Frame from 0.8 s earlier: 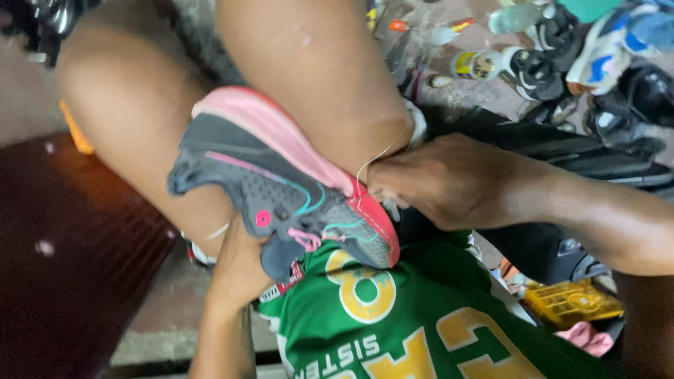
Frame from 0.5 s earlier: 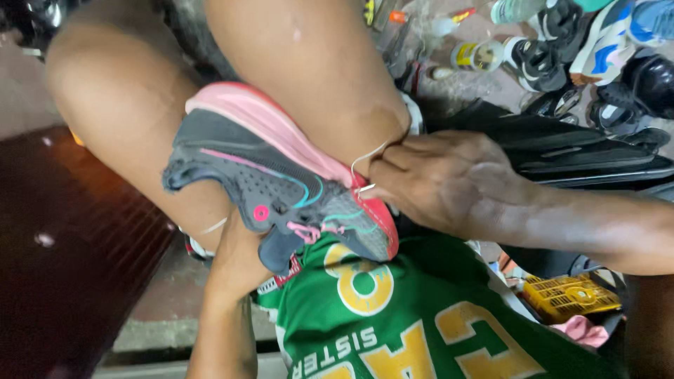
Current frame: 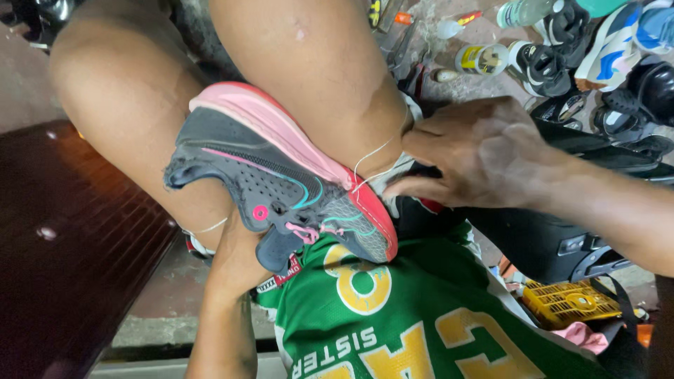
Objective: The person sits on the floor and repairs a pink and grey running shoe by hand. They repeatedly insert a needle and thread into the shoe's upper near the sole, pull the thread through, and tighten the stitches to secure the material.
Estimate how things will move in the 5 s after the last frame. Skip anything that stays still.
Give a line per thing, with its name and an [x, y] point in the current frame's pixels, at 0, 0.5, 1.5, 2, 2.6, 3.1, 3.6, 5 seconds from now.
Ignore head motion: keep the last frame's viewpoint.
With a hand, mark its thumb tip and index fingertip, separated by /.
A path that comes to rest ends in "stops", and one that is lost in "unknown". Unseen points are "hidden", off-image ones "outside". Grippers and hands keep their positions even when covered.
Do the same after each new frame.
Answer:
stitching awl needle: [395, 168] [398, 167] [404, 165] [403, 179] [401, 196] [639, 136] [405, 197] hidden
white thread: [360, 171] [367, 168] [375, 173] [364, 173] [381, 223] [442, 176] [374, 215] [345, 169]
left hand: [304, 224]/[298, 193] [316, 239]/[298, 221] [368, 194]/[361, 182] [320, 206]/[314, 164] [393, 237]/[369, 143] [356, 206]/[314, 140] [405, 247]/[357, 141] [268, 226]/[272, 200]
right hand: [395, 191]/[417, 149] [410, 195]/[424, 168] [418, 177]/[423, 159] [407, 187]/[394, 153] [390, 216]/[390, 205] [539, 140]/[543, 133] [379, 193]/[384, 180] [422, 173]/[408, 153]

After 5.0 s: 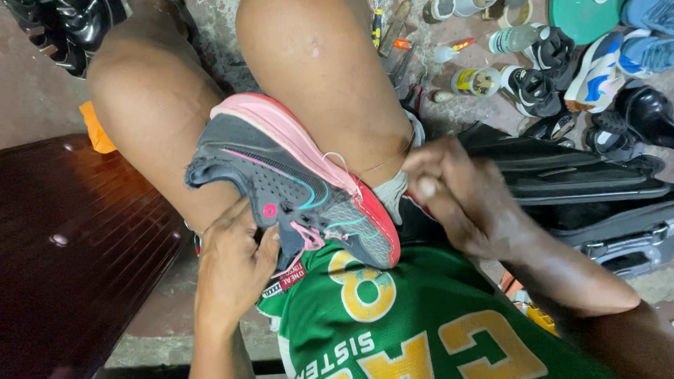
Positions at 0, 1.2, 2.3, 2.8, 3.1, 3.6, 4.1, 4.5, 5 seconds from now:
stitching awl needle: hidden [412, 181] [374, 199] [419, 138] [378, 206] [403, 165] [405, 173] [406, 191] [412, 186]
white thread: [351, 175] [364, 193] [358, 203] [368, 197] [357, 201] [360, 191] [370, 188] [370, 201] [218, 218]
left hand: [277, 229]/[281, 205] [259, 231]/[226, 261] [256, 226]/[230, 254] [257, 223]/[228, 251] [257, 222]/[229, 249] [256, 223]/[227, 250] [255, 221]/[227, 250] [251, 223]/[216, 260] [167, 223]/[154, 279]
right hand: [422, 178]/[409, 159] [379, 192]/[371, 144] [369, 203]/[359, 194] [392, 143]/[386, 126] [375, 205]/[354, 192] [391, 161]/[388, 158] [399, 174]/[390, 164] [396, 203]/[389, 188] [398, 201]/[393, 190]

